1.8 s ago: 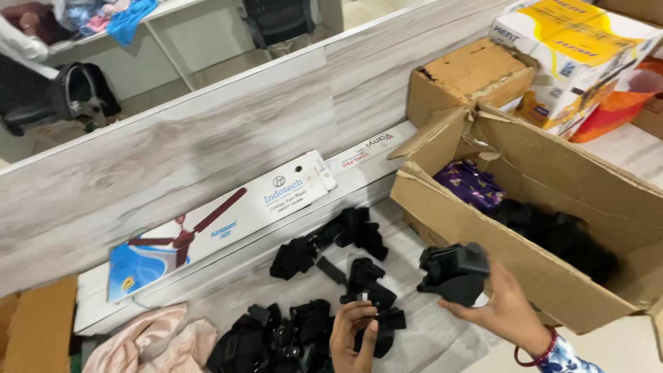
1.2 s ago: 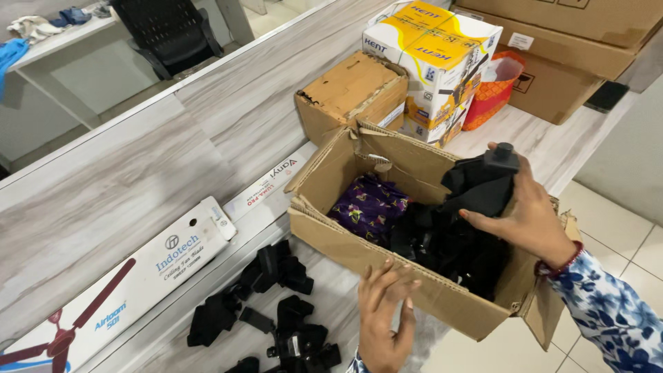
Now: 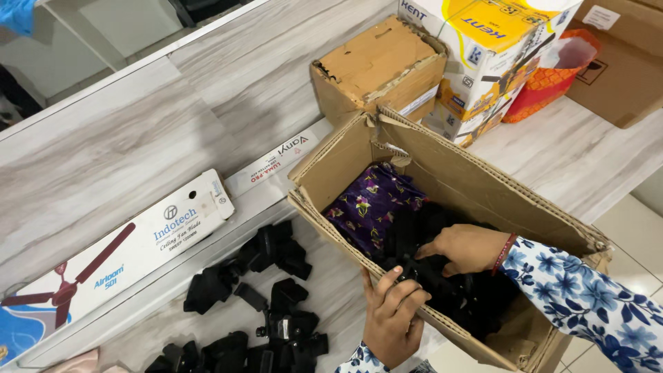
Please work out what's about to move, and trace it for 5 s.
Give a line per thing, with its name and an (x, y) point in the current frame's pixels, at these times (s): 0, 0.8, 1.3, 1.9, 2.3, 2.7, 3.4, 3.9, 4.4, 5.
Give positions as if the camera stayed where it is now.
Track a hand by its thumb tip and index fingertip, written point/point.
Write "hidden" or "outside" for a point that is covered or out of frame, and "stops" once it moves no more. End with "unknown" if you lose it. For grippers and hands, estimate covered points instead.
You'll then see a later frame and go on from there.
black head strap mount: (414, 247) (387, 286) hidden hidden hidden hidden hidden hidden hidden hidden
black head strap mount: (209, 288) (209, 288) (209, 288) outside (236, 360) outside outside (303, 370) (435, 311) (455, 269)
left hand: (413, 314)/(426, 297) outside/(313, 369) outside outside outside outside outside/(260, 353) (271, 354)/(269, 340) (306, 347)/(311, 343) (409, 328)/(406, 289)
right hand: (450, 277)/(417, 259) outside/(329, 356) (214, 341)/(204, 320) outside outside/(180, 333) outside outside outside/(289, 360) (449, 351)/(473, 305) (471, 302)/(435, 270)

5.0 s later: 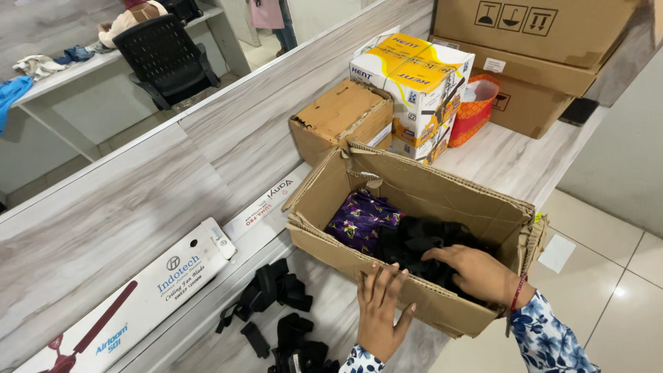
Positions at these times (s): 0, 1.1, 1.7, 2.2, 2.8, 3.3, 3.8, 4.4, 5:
black head strap mount: (440, 254) (438, 254) (435, 253) (416, 250) hidden hidden hidden hidden hidden
left hand: (414, 305)/(405, 270) (412, 304)/(406, 273) (412, 309)/(406, 276) (407, 310)/(403, 269) outside outside outside outside outside
right hand: (459, 275)/(425, 255) (448, 288)/(443, 279) (435, 271)/(429, 246) (432, 275)/(430, 254) outside outside outside outside/(297, 356) (328, 356)/(322, 315)

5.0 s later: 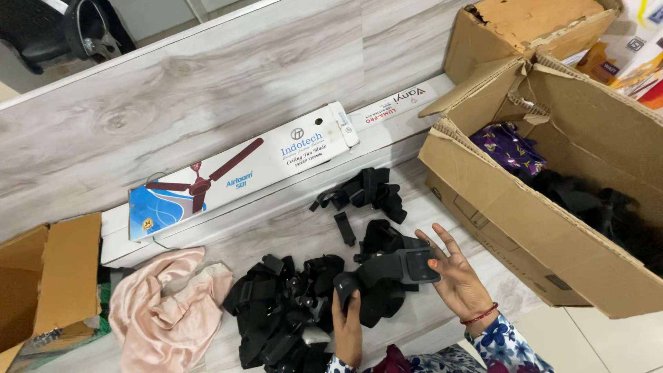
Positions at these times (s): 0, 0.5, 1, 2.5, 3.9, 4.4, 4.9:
black head strap mount: (383, 275) (401, 285) (395, 288) (364, 295) (290, 343) (290, 315) (281, 345)
left hand: (354, 295)/(346, 283) (383, 306)/(381, 281) (390, 311)/(360, 265) (346, 314)/(337, 315) (275, 349)/(271, 340) (302, 335)/(269, 317) (298, 339)/(290, 327)
right hand: (434, 262)/(432, 227) (428, 271)/(420, 244) (408, 282)/(396, 266) (370, 279)/(354, 254) (307, 336)/(282, 310) (307, 329)/(296, 297) (302, 349)/(288, 311)

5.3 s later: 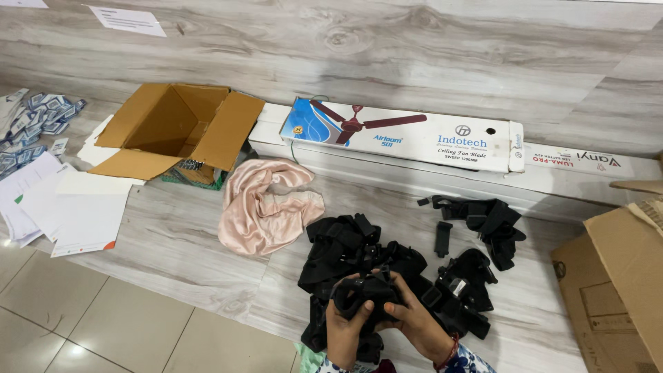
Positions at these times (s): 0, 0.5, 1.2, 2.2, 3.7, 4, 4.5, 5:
black head strap mount: (365, 295) (388, 286) (374, 289) (459, 305) outside outside outside hidden
black head strap mount: (461, 316) (461, 316) (461, 316) (461, 316) (461, 316) (461, 316) (443, 328) (421, 317)
left hand: (373, 299)/(359, 276) (374, 297)/(357, 275) (368, 300)/(349, 273) (438, 323)/(422, 288) outside outside outside outside/(430, 340)
right hand: (385, 301)/(378, 277) (396, 293)/(402, 270) (389, 289)/(400, 277) (481, 306)/(479, 294) outside outside (534, 366)/(530, 342) (425, 332)/(428, 309)

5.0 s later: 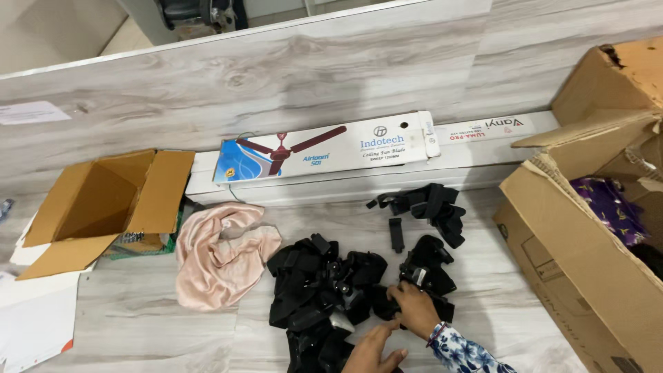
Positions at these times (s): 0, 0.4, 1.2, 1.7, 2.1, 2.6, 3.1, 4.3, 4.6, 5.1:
black head strap mount: (399, 304) (369, 283) (380, 284) (367, 297) (396, 315) (383, 312) (398, 308) (380, 301) (403, 283) (388, 300)
left hand: (405, 355)/(398, 324) (379, 323)/(340, 282) (344, 303)/(336, 286) (356, 299)/(326, 275) (411, 343)/(401, 298) (368, 304)/(371, 298) (373, 313)/(386, 311) (369, 306)/(360, 286) (376, 313)/(374, 291) (408, 330)/(359, 275)
right hand: (395, 318)/(392, 296) (376, 315)/(378, 290) (386, 283)/(396, 243) (378, 328)/(375, 304) (391, 308)/(397, 303) (386, 324)/(381, 284) (404, 292)/(403, 268) (388, 314)/(388, 272) (412, 283)/(418, 260) (382, 312)/(390, 284)

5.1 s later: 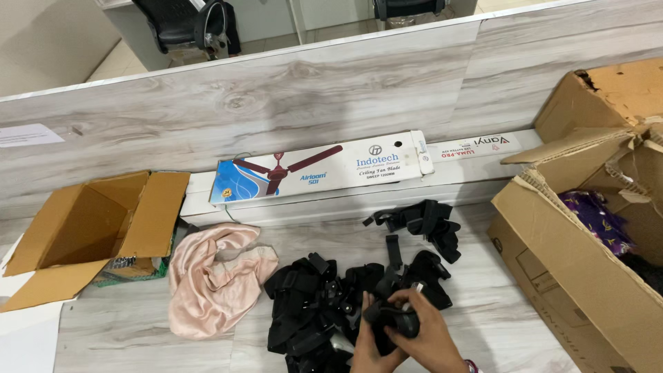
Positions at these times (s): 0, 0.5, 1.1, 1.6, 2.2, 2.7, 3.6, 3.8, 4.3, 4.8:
black head strap mount: (390, 316) (377, 319) (472, 335) outside outside outside outside hidden hidden hidden
black head strap mount: (427, 277) (427, 277) (427, 277) (427, 277) (427, 277) (427, 277) (421, 280) (423, 307) (402, 341) (428, 331)
left hand: (413, 344)/(362, 291) (388, 334)/(370, 305) (469, 338)/(450, 287) outside outside outside (385, 329)/(389, 320) (398, 337)/(383, 307) (401, 349)/(404, 323) (398, 354)/(390, 324)
right hand: (388, 327)/(394, 298) (386, 338)/(390, 298) (507, 351)/(493, 304) outside outside outside (436, 304)/(436, 282) (431, 306)/(429, 293) (424, 360)/(413, 300) (471, 288)/(464, 273)

